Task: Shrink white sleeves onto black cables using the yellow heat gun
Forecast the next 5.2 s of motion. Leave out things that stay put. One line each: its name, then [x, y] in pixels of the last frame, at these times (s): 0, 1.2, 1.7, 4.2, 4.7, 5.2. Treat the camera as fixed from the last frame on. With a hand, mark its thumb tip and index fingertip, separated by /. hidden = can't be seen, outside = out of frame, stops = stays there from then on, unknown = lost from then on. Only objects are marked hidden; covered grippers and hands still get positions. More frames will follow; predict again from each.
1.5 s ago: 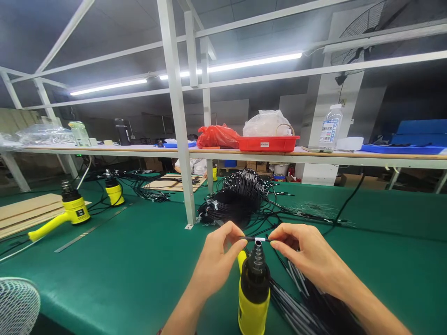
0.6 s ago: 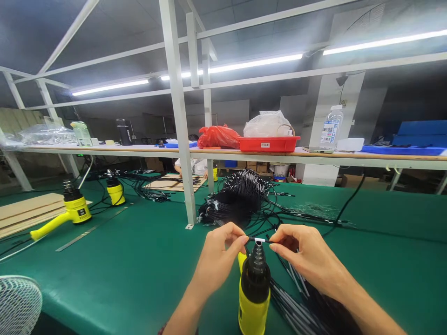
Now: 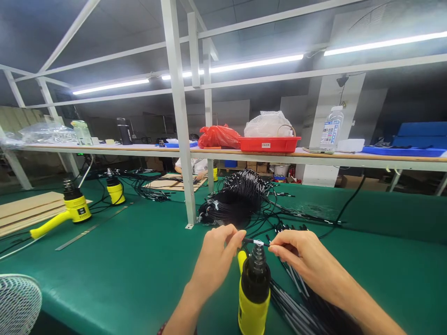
black cable with white sleeve: [259, 243] [259, 263] hidden hidden hidden hidden
black cable with white sleeve: hidden hidden [275, 237] hidden [256, 283] [261, 250]
left hand: [244, 229]/[238, 251] [219, 243]/[212, 253] [218, 246]/[212, 257] unknown
right hand: [271, 244]/[277, 262] [264, 267]/[267, 265] [277, 236]/[279, 244] unknown

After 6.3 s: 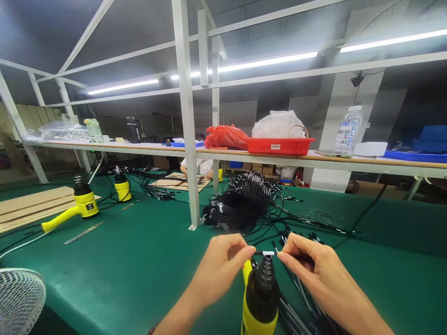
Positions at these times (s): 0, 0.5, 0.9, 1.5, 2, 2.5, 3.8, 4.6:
left hand: [254, 245]/[248, 266] [256, 248]/[252, 260] [255, 241]/[250, 260] [255, 245]/[251, 258] [253, 240]/[246, 265] [254, 244]/[253, 247] [234, 241]/[228, 254] [232, 244]/[227, 259]
right hand: [279, 249]/[292, 270] [279, 251]/[294, 268] [281, 248]/[286, 268] [282, 251]/[289, 268] [282, 251]/[290, 274] [281, 253]/[292, 269] [302, 244]/[302, 240] [295, 244]/[299, 255]

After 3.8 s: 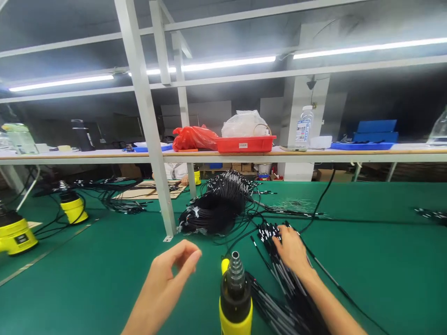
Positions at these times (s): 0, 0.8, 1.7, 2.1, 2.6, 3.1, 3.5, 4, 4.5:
black cable with white sleeve: hidden [270, 239] [248, 261] [235, 257] [236, 252] stops
left hand: [202, 250]/[198, 264] [199, 254]/[196, 270] [226, 253]/[219, 285] [215, 247]/[210, 279] [221, 247]/[216, 269] [224, 252]/[220, 264] [221, 250]/[218, 255] [221, 247]/[217, 268] [222, 252]/[221, 261]
right hand: [274, 236]/[275, 232] [268, 237]/[271, 247] [255, 260]/[268, 282] [241, 253]/[254, 271] [242, 250]/[254, 263] [245, 250]/[252, 262] [247, 249]/[251, 263] stops

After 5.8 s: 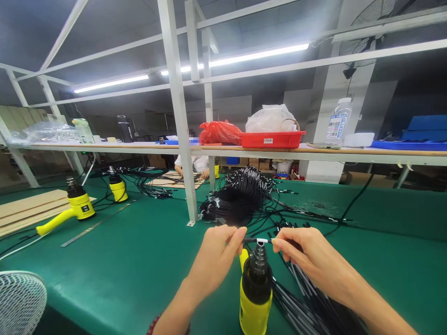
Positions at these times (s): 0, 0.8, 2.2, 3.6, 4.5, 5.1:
black cable with white sleeve: hidden hidden hidden [280, 256] [287, 273] [257, 250]
left hand: [245, 227]/[238, 257] [245, 234]/[249, 237] [247, 235]/[247, 245] [221, 237]/[216, 246] [267, 259]/[251, 288] [242, 237]/[231, 270]
right hand: [273, 238]/[286, 261] [272, 239]/[276, 253] [271, 237]/[283, 256] [272, 255]/[275, 262] [284, 282]/[292, 300] [267, 246]/[281, 263]

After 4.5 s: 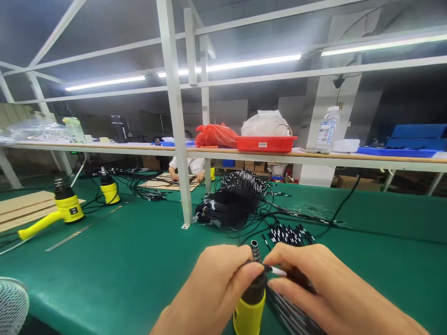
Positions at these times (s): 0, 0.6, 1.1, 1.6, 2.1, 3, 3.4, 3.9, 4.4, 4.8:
black cable with white sleeve: [278, 271] [251, 250] [256, 242] stops
left hand: [259, 258]/[244, 286] [236, 237]/[225, 269] [240, 230]/[235, 258] [243, 233]/[239, 253] [243, 237]/[240, 247] [242, 237]/[241, 247] [240, 231]/[234, 256] [239, 230]/[235, 258] [240, 235]/[238, 242] [239, 230]/[234, 248]
right hand: [275, 279]/[282, 296] [260, 246]/[273, 262] [264, 240]/[277, 251] [264, 239]/[275, 249] [264, 237]/[270, 253] [264, 241]/[271, 253] [265, 238]/[269, 255] [265, 239]/[268, 253] [266, 239]/[271, 252] [265, 241]/[273, 258]

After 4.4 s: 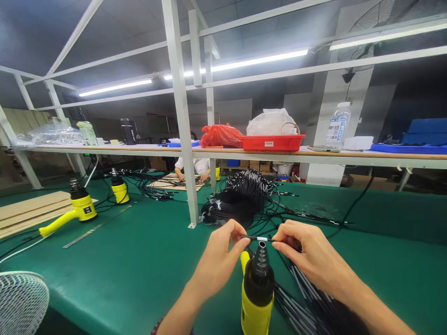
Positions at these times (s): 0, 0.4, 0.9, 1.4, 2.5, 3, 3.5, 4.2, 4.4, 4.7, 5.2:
black cable with white sleeve: [262, 239] [262, 241] [280, 218] [267, 268] hidden hidden hidden hidden hidden hidden hidden
black cable with white sleeve: hidden hidden hidden hidden [293, 242] [286, 258] [272, 247] [264, 242] stops
left hand: [248, 235]/[246, 242] [247, 230]/[242, 249] [237, 226]/[236, 239] [226, 241]/[220, 254] [225, 242]/[219, 256] [255, 242]/[254, 259] [251, 241]/[244, 263] [248, 233]/[243, 252] [249, 233]/[244, 249] [249, 233]/[245, 243] [248, 237]/[245, 244]
right hand: [274, 240]/[280, 253] [273, 242]/[282, 260] [290, 222]/[291, 237] [273, 268]/[276, 267] [295, 238]/[293, 253] [292, 257]/[317, 293] [280, 242]/[295, 262] [271, 240]/[283, 252] [273, 243]/[283, 251] [275, 239]/[280, 249] [273, 239]/[280, 252]

